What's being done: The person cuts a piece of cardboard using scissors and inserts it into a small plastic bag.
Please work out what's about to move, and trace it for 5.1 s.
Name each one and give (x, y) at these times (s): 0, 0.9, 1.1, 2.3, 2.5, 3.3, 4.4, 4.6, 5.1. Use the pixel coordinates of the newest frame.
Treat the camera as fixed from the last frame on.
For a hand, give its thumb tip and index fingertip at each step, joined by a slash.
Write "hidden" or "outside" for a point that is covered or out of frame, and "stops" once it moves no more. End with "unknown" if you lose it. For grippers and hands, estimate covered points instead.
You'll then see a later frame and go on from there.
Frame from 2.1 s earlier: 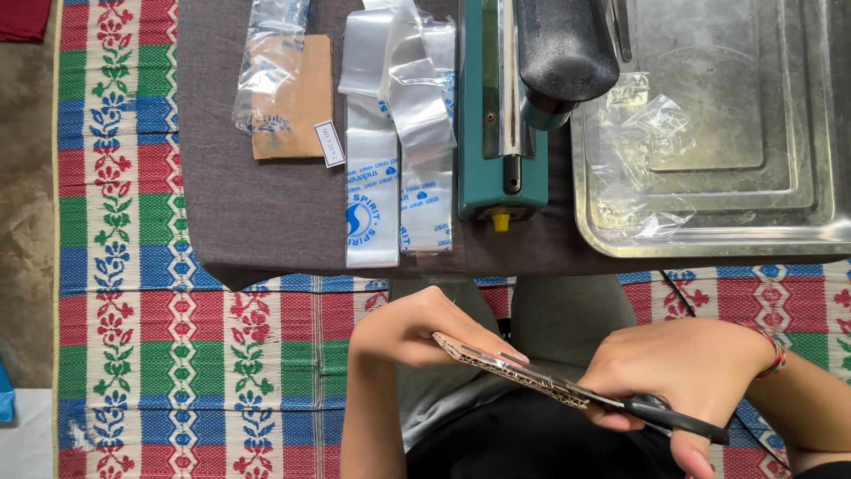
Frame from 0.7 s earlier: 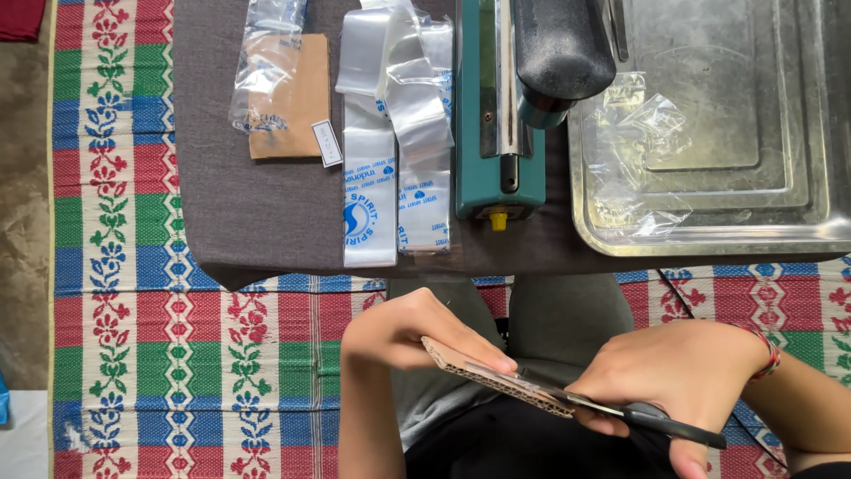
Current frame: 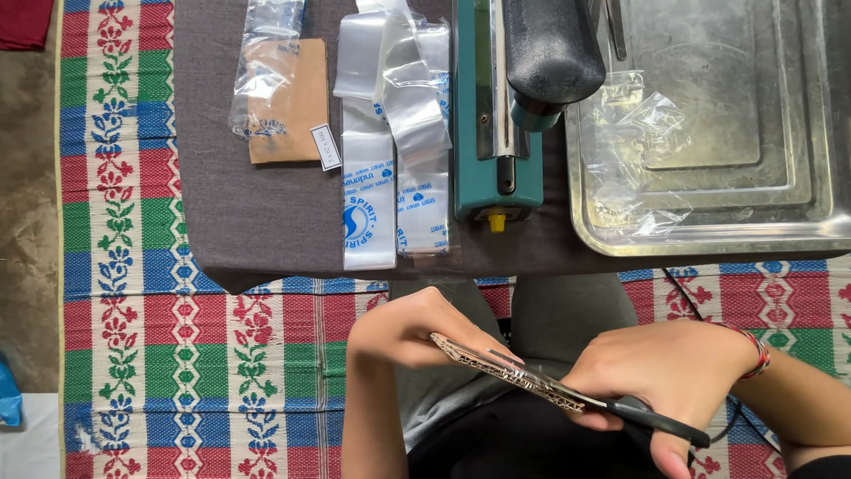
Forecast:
black-handled scissors: (585, 399) (568, 388) (571, 390) (584, 434) (583, 438) (593, 436) (586, 419) stops
cardboard piece with red print: (505, 373) (498, 365) (498, 367) (493, 411) (498, 418) (509, 412) (513, 408) stops
small clear plastic bag: (503, 365) (498, 356) (499, 359) (497, 418) (502, 426) (507, 410) (516, 404) stops
left hand: (472, 364)/(507, 360) (469, 358)/(499, 356) (468, 357)/(498, 356) (454, 381)/(504, 399) (454, 391)/(509, 411) (478, 378)/(519, 398) stops
right hand: (676, 472)/(612, 420) (656, 459)/(613, 410) (658, 457)/(601, 419) outside/(615, 437) outside/(628, 441) outside/(626, 434) outside/(608, 418) outside/(614, 417) outside/(612, 410)

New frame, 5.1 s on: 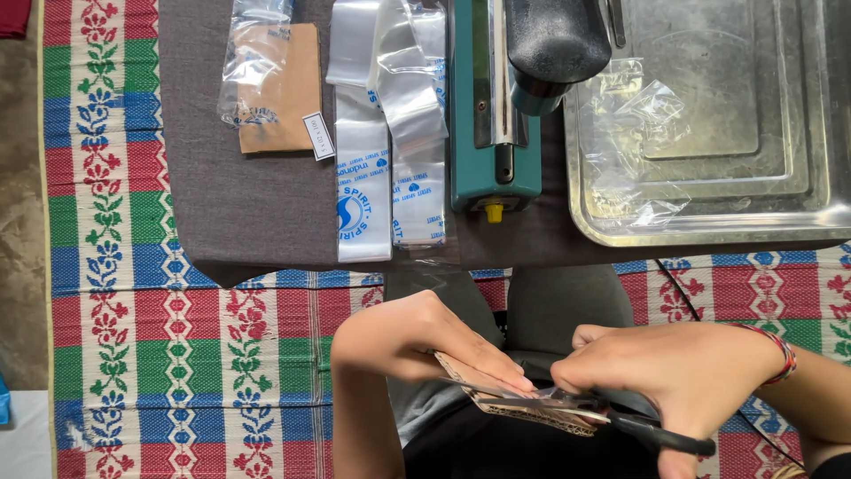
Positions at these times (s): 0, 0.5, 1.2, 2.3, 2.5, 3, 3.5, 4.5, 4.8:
black-handled scissors: (582, 411) (582, 409) (565, 399) (625, 251) (626, 222) (705, 209) (822, 171) (731, 63) (702, 48)
cardboard piece with red print: (515, 399) (518, 401) (521, 402) (513, 296) (520, 300) (555, 296) (589, 282) (583, 293) (568, 293)
small clear plastic bag: (516, 395) (518, 394) (521, 393) (451, 299) (442, 287) hidden hidden hidden hidden
clear plastic offcut: hidden hidden hidden (517, 262) (522, 252) (557, 228) (623, 187) (656, 133) (640, 159)
left hand: (479, 372)/(521, 386) (483, 371)/(526, 389) (481, 388)/(526, 387) (507, 319)/(498, 322) (524, 332)/(517, 305) (543, 317)/(547, 303) (570, 291)/(581, 274) (557, 278)/(568, 277) (539, 282)/(551, 274)
right hand: outside/(610, 401) outside/(605, 400) outside/(599, 389) (541, 294)/(565, 268) (547, 276)/(558, 253) (593, 249)/(607, 232) (656, 204)/(683, 195) (683, 118)/(712, 120) (669, 105)/(710, 100)

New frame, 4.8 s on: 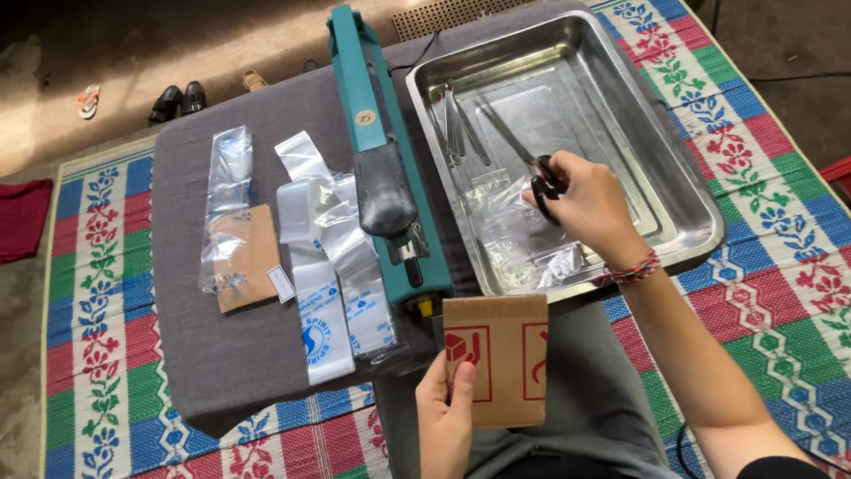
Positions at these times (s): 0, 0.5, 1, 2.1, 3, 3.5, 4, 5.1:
black-handled scissors: (528, 160) (605, 254) (618, 260) (653, 269) (509, 425) (498, 427) (494, 431) (687, 380)
cardboard piece with red print: (496, 361) (523, 358) (523, 356) (496, 360) (446, 308) (431, 309) (433, 314) (491, 428)
small clear plastic bag: hidden hidden (484, 330) (501, 310) (470, 373) (458, 384) hidden (451, 425)
left hand: (467, 358)/(482, 347) (491, 360)/(502, 343) (509, 371)/(508, 322) (476, 360)/(488, 368) (410, 313)/(420, 289) (392, 312)/(403, 288) (437, 324)/(430, 309) (514, 452)/(531, 447)
right hand: (524, 199)/(549, 189) (559, 332)/(569, 303) (545, 334)/(562, 310) (541, 326)/(572, 304) (483, 373)/(492, 376) (489, 383)/(499, 392) (479, 392)/(486, 390) (733, 424)/(691, 311)

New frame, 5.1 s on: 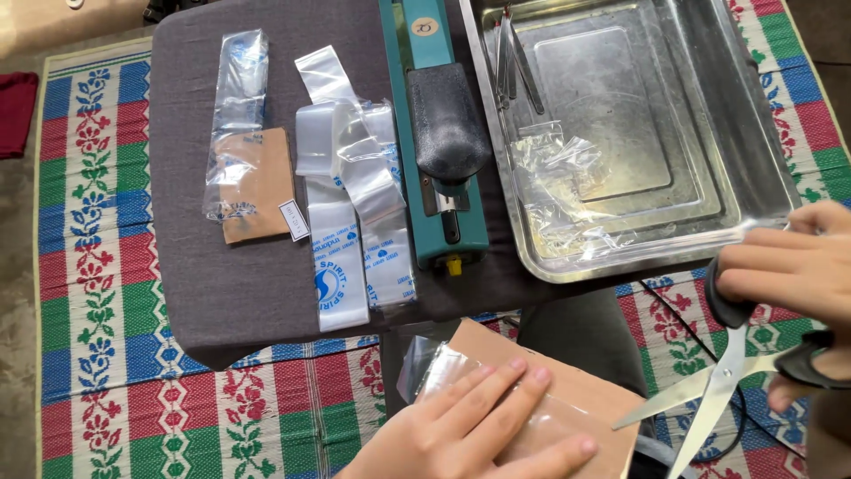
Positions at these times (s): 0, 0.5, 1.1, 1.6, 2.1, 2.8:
black-handled scissors: (725, 373) (691, 370) (684, 365) (687, 346) (695, 349) (685, 356)
cardboard piece with red print: (532, 406) (524, 403) (524, 401) (521, 400) (527, 401) (514, 395)
small clear plastic bag: (485, 397) (496, 391) (496, 388) (488, 384) (488, 383) (484, 376)
left hand: (552, 433)/(584, 436) (550, 428)/(586, 434) (546, 428)/(587, 426) (549, 432)/(587, 423) (553, 437)/(587, 427) (551, 415)/(577, 410)
right hand: (770, 424)/(742, 302) (755, 436)/(712, 294) (756, 436)/(707, 294) (754, 421)/(715, 283) (767, 419)/(724, 282) (754, 426)/(714, 294)

